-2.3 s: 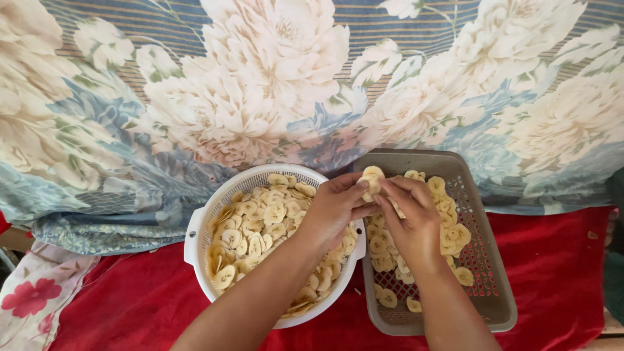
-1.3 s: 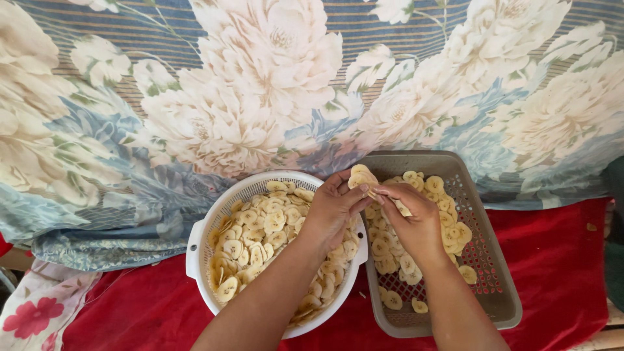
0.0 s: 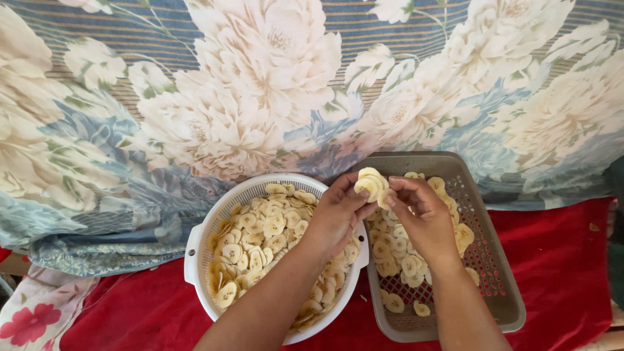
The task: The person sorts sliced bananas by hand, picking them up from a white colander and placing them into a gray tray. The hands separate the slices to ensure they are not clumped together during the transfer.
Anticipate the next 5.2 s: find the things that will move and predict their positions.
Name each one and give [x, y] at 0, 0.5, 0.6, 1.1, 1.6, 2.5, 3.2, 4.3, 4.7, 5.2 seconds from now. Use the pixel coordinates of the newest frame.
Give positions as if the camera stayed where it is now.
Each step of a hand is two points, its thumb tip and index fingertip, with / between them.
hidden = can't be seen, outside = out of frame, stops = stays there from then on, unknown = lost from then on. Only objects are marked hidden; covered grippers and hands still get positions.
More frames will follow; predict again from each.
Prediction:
small clump of banana slices: [371, 185] [377, 182] [375, 182] [375, 183] [386, 189] [371, 186] [373, 186] [379, 188] [386, 189] [380, 188]
left hand: [365, 189]/[370, 175] [369, 191]/[377, 175] [370, 191]/[379, 176] [366, 189]/[373, 174] [381, 206]/[389, 182] [360, 186]/[362, 183] [369, 192]/[366, 179] [368, 201]/[368, 176] [376, 204]/[374, 175] [368, 190]/[364, 169]
right hand: [393, 197]/[395, 180] [378, 203]/[386, 185] [376, 202]/[380, 185] [422, 184]/[426, 177] [388, 195]/[394, 185] [372, 210]/[373, 189] [422, 182]/[424, 172] [400, 191]/[408, 180] [390, 195]/[393, 180] [434, 180]/[441, 173]

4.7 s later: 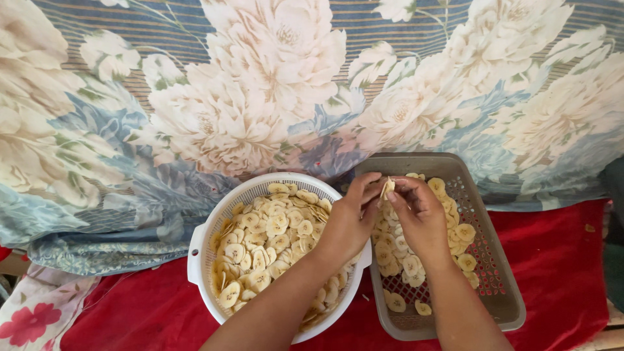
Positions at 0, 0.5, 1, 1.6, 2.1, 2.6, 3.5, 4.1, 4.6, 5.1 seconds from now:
thick stack of banana slices: hidden hidden hidden hidden hidden [248, 300] [328, 208] [371, 203] [364, 189] [362, 189]
left hand: [377, 204]/[375, 175] [369, 190]/[365, 169] [357, 179]/[355, 167] [275, 266]/[284, 239] [263, 305]/[250, 283] [246, 325]/[252, 296] [336, 203]/[337, 192] [380, 202]/[377, 188] [378, 196]/[369, 179] [373, 194]/[366, 179]
right hand: [391, 195]/[393, 181] [433, 180]/[440, 174] [416, 184]/[412, 183] [410, 188]/[408, 185] [410, 188]/[409, 186] [409, 189]/[407, 186] [384, 203]/[382, 185] [400, 190]/[401, 172] [393, 194]/[391, 183] [389, 200]/[391, 192]

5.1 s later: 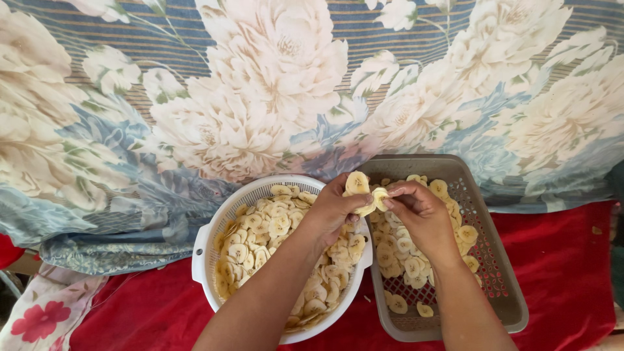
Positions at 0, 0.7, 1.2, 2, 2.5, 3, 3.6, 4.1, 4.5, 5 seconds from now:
left hand: [372, 198]/[367, 182] [370, 199]/[365, 183] [375, 198]/[368, 180] [374, 217]/[371, 188] [378, 214]/[379, 187] [374, 208]/[376, 184] [376, 208]/[376, 184] [376, 215]/[380, 187] [377, 210]/[373, 186] [370, 203]/[364, 180]
right hand: [389, 204]/[391, 196] [403, 203]/[404, 199] [399, 201]/[398, 181] [370, 209]/[375, 190] [391, 196]/[390, 189] [404, 193]/[403, 182] [392, 195]/[392, 182] [372, 208]/[383, 195] [391, 197]/[391, 188] [408, 189]/[408, 183]

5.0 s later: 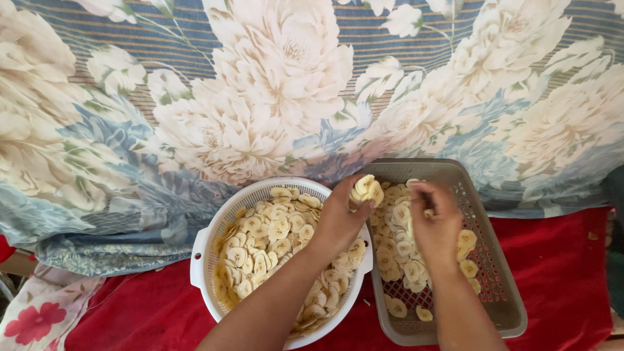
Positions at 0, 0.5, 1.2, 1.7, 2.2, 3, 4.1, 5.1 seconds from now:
thick stack of banana slices: [367, 192] [371, 197] [372, 195] [380, 200] [377, 209] [384, 206] [372, 209] [375, 200]
left hand: [373, 204]/[367, 181] [380, 212]/[377, 191] [382, 200]/[379, 187] [373, 193]/[384, 184] [383, 207]/[389, 203] [380, 208]/[383, 202] [371, 212]/[382, 185] [371, 212]/[375, 172]
right hand: [412, 191]/[412, 185] [399, 197]/[402, 184] [396, 201]/[397, 182] [411, 195]/[412, 184] [392, 212]/[389, 194] [392, 201]/[394, 185] [387, 221]/[383, 201] [381, 211]/[385, 195]

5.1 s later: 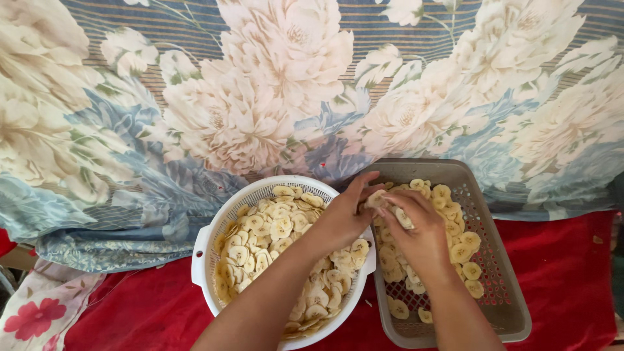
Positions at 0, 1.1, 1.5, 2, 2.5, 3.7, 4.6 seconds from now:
thick stack of banana slices: [376, 201] [382, 201] [379, 206] [385, 207] [384, 202] [382, 199] [379, 186]
left hand: [372, 212]/[377, 173] [375, 205]/[380, 174] [375, 212]/[384, 177] [378, 204]/[386, 179] [370, 203]/[381, 177] [374, 214]/[379, 172] [364, 198]/[367, 160]
right hand: [382, 211]/[386, 195] [427, 190]/[425, 175] [384, 212]/[383, 196] [436, 187]/[437, 175] [432, 186]/[431, 180] [406, 197]/[407, 191] [374, 211]/[376, 197]

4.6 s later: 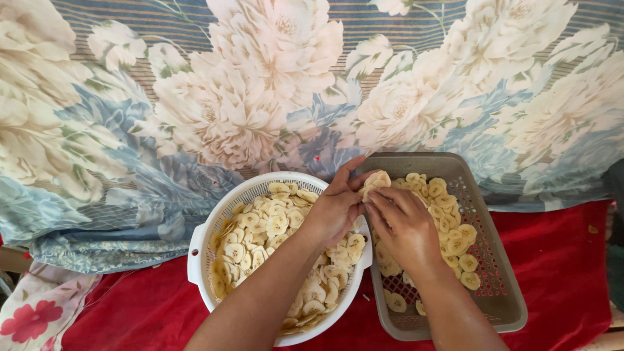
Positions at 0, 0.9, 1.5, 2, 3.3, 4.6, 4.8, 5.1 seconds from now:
left hand: [361, 196]/[363, 159] [367, 197]/[364, 160] [375, 189]/[376, 186] [379, 196]/[378, 194] [368, 190]/[376, 174] [373, 199]/[374, 180] [373, 198]/[372, 182] [370, 191]/[372, 184]
right hand: [371, 209]/[372, 195] [386, 199]/[385, 185] [397, 194]/[397, 181] [449, 178]/[449, 170] [405, 188]/[404, 176] [410, 198]/[403, 181] [392, 207]/[382, 190] [404, 196]/[400, 178]

